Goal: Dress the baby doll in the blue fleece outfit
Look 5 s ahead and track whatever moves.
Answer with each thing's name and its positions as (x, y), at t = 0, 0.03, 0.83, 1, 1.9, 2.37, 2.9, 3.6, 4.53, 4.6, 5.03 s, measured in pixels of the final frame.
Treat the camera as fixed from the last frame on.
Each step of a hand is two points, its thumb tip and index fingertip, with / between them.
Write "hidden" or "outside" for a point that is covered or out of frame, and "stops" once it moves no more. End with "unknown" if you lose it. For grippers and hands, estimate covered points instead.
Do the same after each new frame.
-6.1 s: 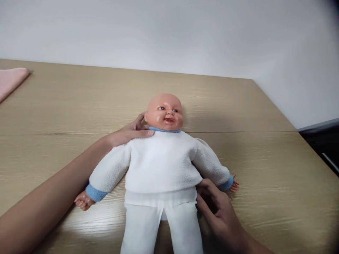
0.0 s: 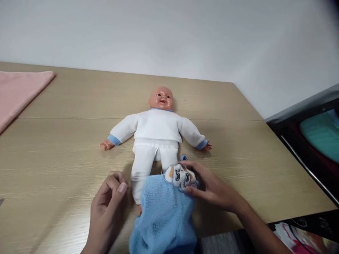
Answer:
blue fleece overalls with elephant patch: (165, 210) (165, 209) (171, 218) (168, 221) (162, 228) (153, 223) outside (150, 234) (160, 214) (160, 211) (158, 220)
right hand: (186, 189)/(181, 168) (185, 191)/(182, 172) (190, 212)/(184, 175) (200, 251)/(192, 211) (158, 205)/(149, 185) (175, 248)/(144, 211) unknown

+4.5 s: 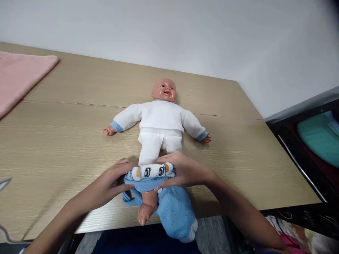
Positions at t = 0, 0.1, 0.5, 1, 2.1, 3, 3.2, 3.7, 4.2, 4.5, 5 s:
blue fleece overalls with elephant patch: (162, 193) (161, 191) (160, 197) (170, 212) (179, 193) (169, 184) (170, 184) (177, 191) (178, 197) (177, 202) (178, 199)
left hand: (138, 182)/(138, 179) (136, 181)/(137, 177) (131, 182)/(129, 177) (175, 205)/(176, 179) (176, 192)/(173, 183) (171, 179)/(175, 176) (179, 182)/(174, 184) (174, 198)/(171, 195) (166, 185)/(173, 177) (165, 187)/(175, 176) (168, 190)/(176, 172)
right hand: (154, 192)/(157, 179) (153, 193)/(155, 178) (178, 204)/(182, 193) (180, 223)/(178, 193) (198, 206)/(186, 195) (182, 208)/(174, 178) (182, 181)/(180, 173) (188, 199)/(193, 198) (186, 213)/(186, 207) (184, 217)/(182, 208) (186, 209)/(189, 200)

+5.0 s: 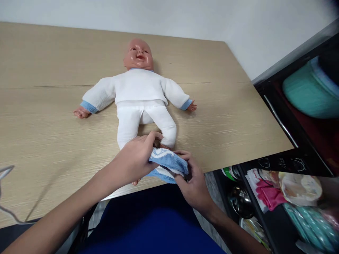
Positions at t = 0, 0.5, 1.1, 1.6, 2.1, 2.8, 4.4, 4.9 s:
baby doll in white clothes: (141, 97) (141, 97) (141, 97) (141, 97) (141, 97) (141, 97) (144, 99) (142, 107)
blue fleece overalls with elephant patch: (165, 164) (157, 157) (156, 152) (147, 150) (143, 149) (147, 121) (144, 122) (143, 128)
left hand: (155, 159)/(161, 142) (157, 160)/(155, 145) (152, 152)/(148, 156) (138, 162)/(138, 137) (113, 156)/(112, 156) (121, 107)/(116, 110) (117, 111)/(119, 112) (124, 104)/(126, 109)
right hand: (174, 172)/(175, 164) (171, 162)/(171, 152) (172, 150)/(170, 146) (171, 150)/(171, 142) (169, 128)/(169, 126) (158, 94)/(161, 98) (165, 108)/(172, 110) (165, 100)/(167, 107)

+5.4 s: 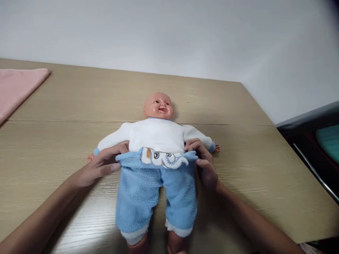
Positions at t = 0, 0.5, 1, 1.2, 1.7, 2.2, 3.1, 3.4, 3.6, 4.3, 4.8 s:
blue fleece overalls with elephant patch: (158, 181) (159, 176) (155, 175) (156, 177) (143, 175) (140, 178) (148, 174) (147, 172) (148, 171) (151, 173) (154, 176)
left hand: (125, 164)/(123, 168) (135, 142)/(134, 149) (123, 141)/(122, 139) (120, 145)/(119, 142) (118, 156)/(120, 154) (112, 156)/(113, 152) (119, 123)/(120, 126) (120, 122)/(122, 119) (124, 124)/(126, 124) (126, 120)/(125, 121) (129, 125)/(132, 124)
right hand: (192, 160)/(190, 157) (177, 136)/(180, 133) (163, 132)/(158, 129) (122, 123)/(116, 122) (120, 129)/(111, 130) (134, 124)/(122, 120) (129, 129)/(127, 130) (116, 126)/(125, 130) (125, 123)/(128, 125) (122, 123)/(131, 128) (139, 123)/(142, 125)

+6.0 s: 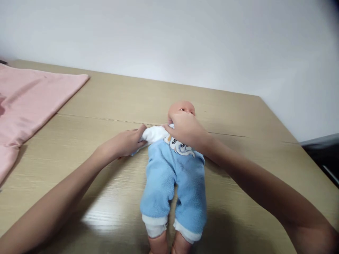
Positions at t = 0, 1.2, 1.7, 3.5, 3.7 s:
left hand: (146, 140)/(145, 137) (206, 153)/(201, 148) (214, 158)/(213, 158) (205, 148)/(203, 146) (204, 141)/(201, 141)
right hand: (167, 125)/(171, 124) (228, 166)/(230, 153) (217, 145)/(228, 134) (212, 151)/(209, 152) (207, 144)/(206, 145)

